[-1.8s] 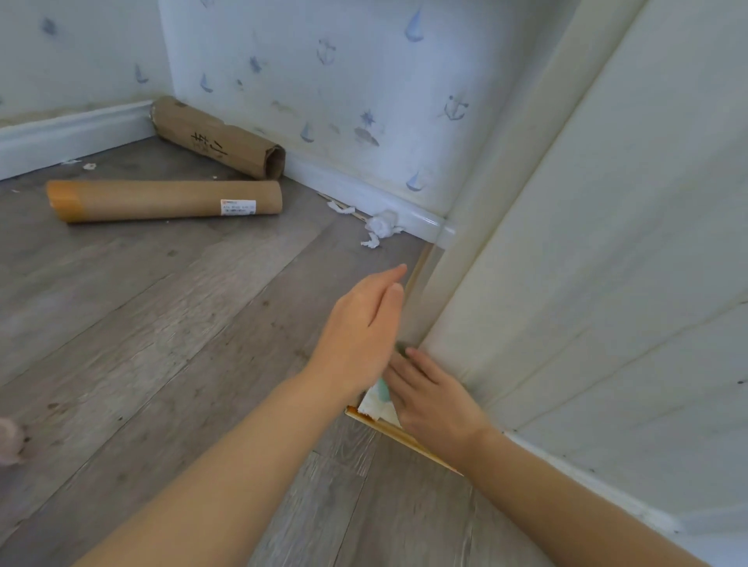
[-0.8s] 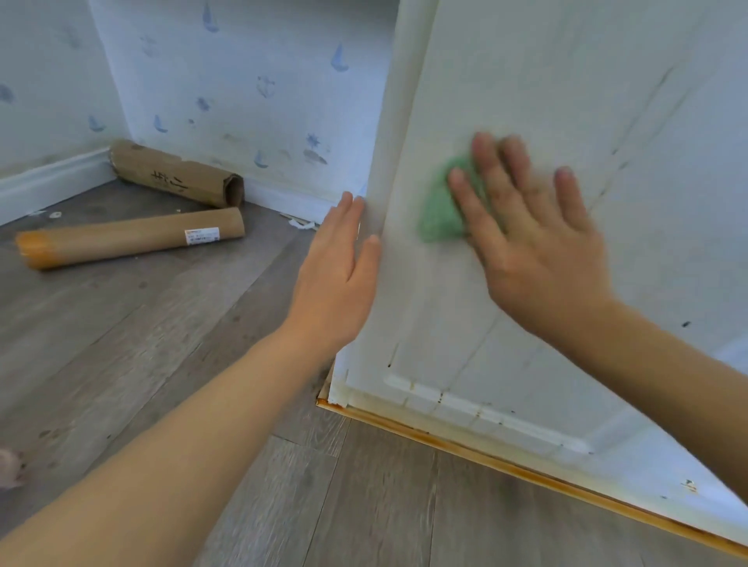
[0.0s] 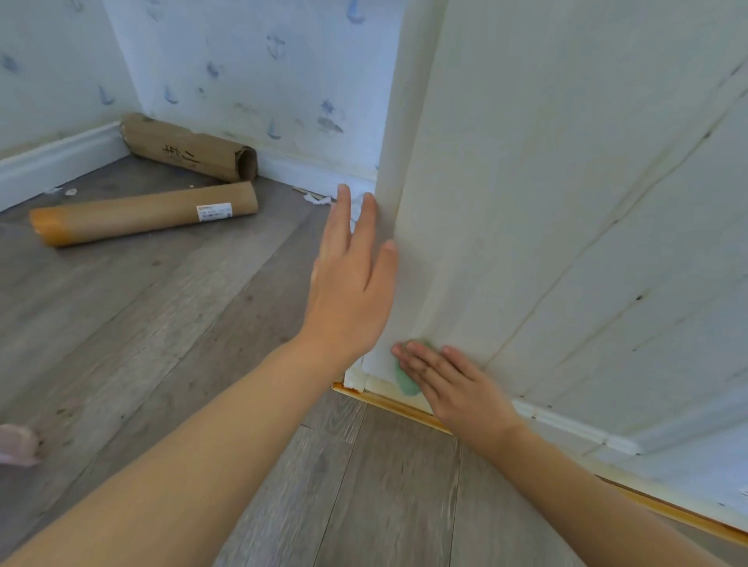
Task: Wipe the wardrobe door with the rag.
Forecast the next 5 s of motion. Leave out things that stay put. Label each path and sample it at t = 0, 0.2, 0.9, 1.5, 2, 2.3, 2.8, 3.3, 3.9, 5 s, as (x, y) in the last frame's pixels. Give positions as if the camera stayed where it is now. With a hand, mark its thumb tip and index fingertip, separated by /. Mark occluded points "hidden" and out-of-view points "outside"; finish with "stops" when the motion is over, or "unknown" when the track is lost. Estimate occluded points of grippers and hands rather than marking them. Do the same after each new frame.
green rag: (408, 374) (405, 379) (402, 397) (482, 414) (666, 64) hidden (617, 94) outside (705, 234) (685, 251)
left hand: (389, 241)/(367, 188) (395, 249)/(365, 196) (383, 259)/(365, 207) (392, 262)/(371, 202) (491, 163)/(437, 55) outside outside outside (691, 189)/(739, 69) (559, 295)/(590, 214)
right hand: (434, 384)/(399, 352) (427, 392)/(394, 364) (426, 406)/(387, 380) (515, 418)/(468, 385) (747, 98)/outside unknown

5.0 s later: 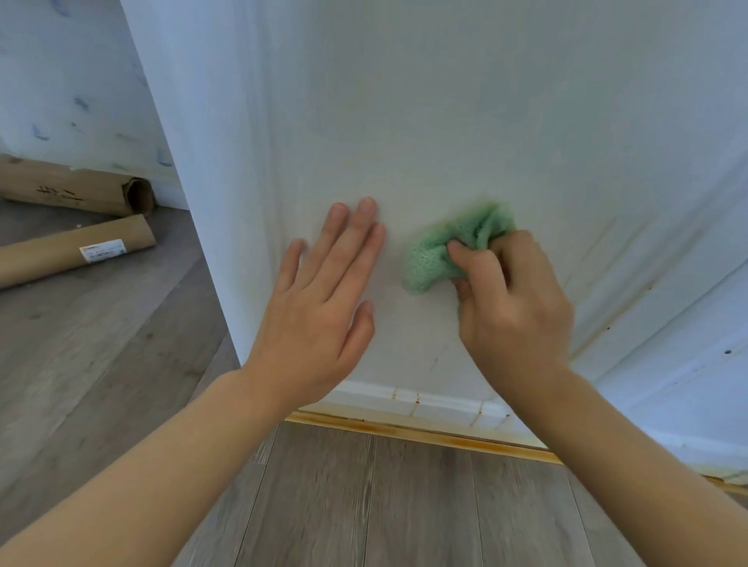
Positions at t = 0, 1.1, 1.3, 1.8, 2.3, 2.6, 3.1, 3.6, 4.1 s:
green rag: (456, 240) (425, 407) (394, 408) (474, 414) (624, 228) outside (655, 126) (604, 284) (499, 413)
left hand: (363, 293)/(371, 218) (358, 365)/(365, 304) (356, 367)/(363, 303) (352, 372)/(357, 303) (443, 256)/(465, 149) (520, 138)/outside (487, 213)/(520, 87) (482, 288)/(509, 189) (419, 370)/(432, 330)
right hand: (478, 253)/(467, 246) (452, 398)/(442, 414) (414, 413)/(402, 420) (521, 448)/(490, 427) (658, 256)/(634, 216) outside (682, 169)/(668, 122) (608, 298)/(612, 300) (504, 429)/(512, 415)

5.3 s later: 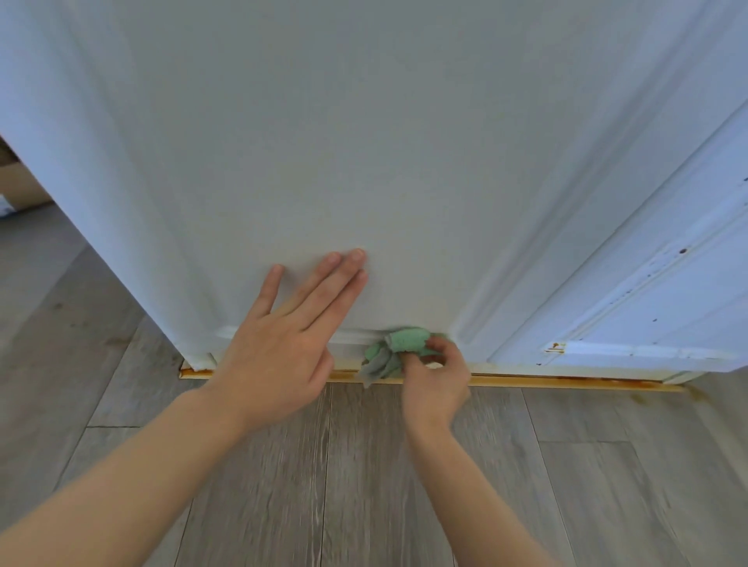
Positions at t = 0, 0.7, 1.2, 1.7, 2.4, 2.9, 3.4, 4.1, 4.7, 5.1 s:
green rag: (395, 351) hidden outside outside hidden hidden hidden hidden hidden hidden
left hand: (320, 338)/(358, 265) outside outside unknown

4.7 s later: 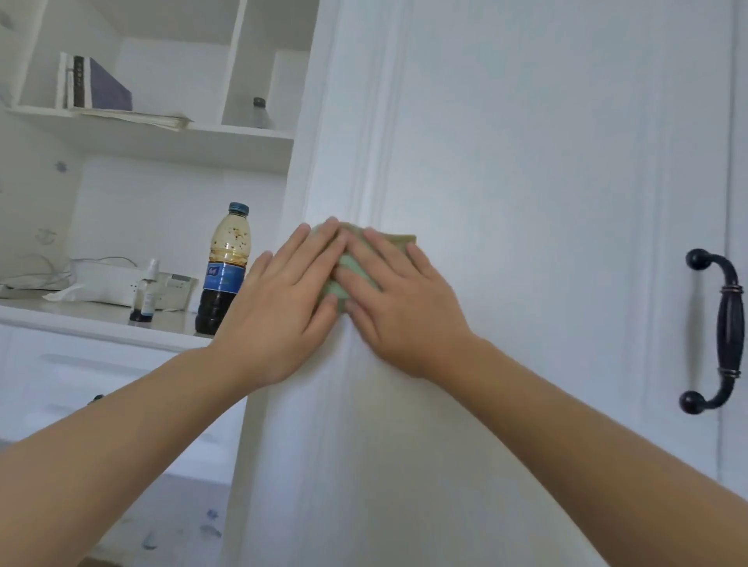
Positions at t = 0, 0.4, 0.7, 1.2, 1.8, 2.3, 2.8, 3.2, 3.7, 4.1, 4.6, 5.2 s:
green rag: (351, 267) (571, 242) (463, 350) outside outside (518, 33) (494, 77) outside outside outside outside outside
left hand: (337, 291)/(345, 233) (401, 298)/(410, 248) (391, 296)/(404, 250) (381, 4)/outside outside outside outside outside outside outside outside outside
right hand: (348, 298)/(339, 266) (551, 281)/(569, 231) (473, 382)/(456, 329) (419, 29)/outside outside (535, 39)/(501, 28) (526, 77)/(480, 77) outside outside outside outside outside

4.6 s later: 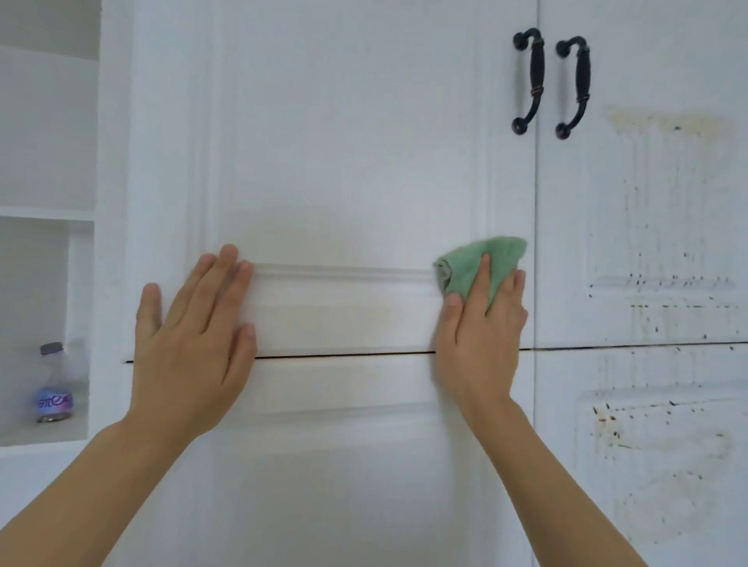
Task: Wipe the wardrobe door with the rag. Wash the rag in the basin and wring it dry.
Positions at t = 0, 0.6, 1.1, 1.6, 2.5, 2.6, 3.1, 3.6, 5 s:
green rag: (479, 264) (441, 379) (333, 218) (176, 306) outside (458, 526) outside outside hidden
left hand: (245, 319)/(240, 262) (245, 323)/(237, 267) (126, 364)/(128, 297) (54, 416)/(56, 344) outside/(344, 520) outside/(340, 523) outside outside unknown
right hand: (460, 292)/(488, 257) (421, 413)/(439, 360) (305, 252)/(333, 205) (179, 352)/(173, 296) outside (455, 566)/(449, 508) outside outside unknown

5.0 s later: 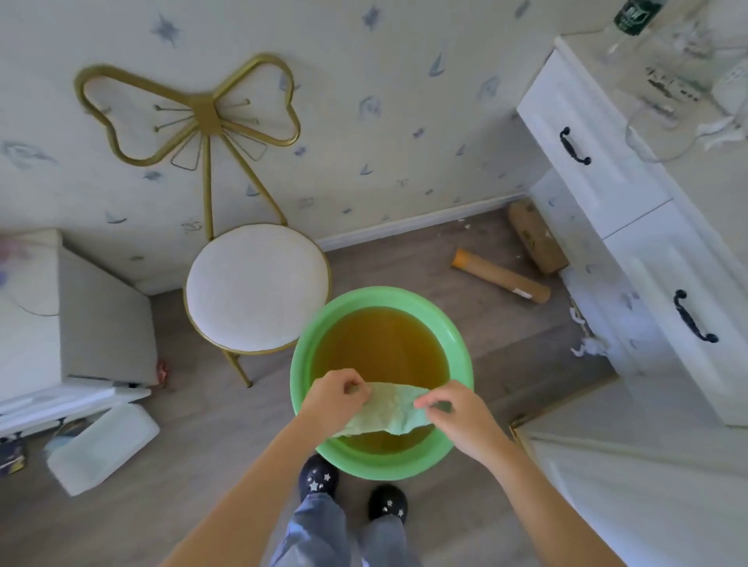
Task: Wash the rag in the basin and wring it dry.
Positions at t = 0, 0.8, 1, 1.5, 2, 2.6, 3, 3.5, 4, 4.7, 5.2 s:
green rag: (386, 409) (405, 372) (410, 375) (389, 377) (397, 344) (382, 372) (379, 375) (382, 398) (391, 388) (387, 389) hidden
left hand: (368, 385)/(368, 396) (381, 385)/(373, 366) (375, 382)/(375, 380) (365, 339)/(372, 345) (373, 324)/(377, 335) (366, 399)/(364, 416) (402, 399)/(410, 397) (378, 392)/(384, 396) (395, 357)/(407, 374) (406, 407)/(408, 401) (399, 406)/(398, 395)
right hand: (427, 409)/(410, 408) (384, 388)/(383, 362) (393, 374)/(390, 379) (425, 350)/(421, 354) (433, 327)/(426, 343) (418, 392)/(412, 396) (406, 388)/(402, 390) (391, 385)/(378, 379) (383, 354)/(373, 361) (375, 337)/(378, 361) (383, 350)/(383, 368)

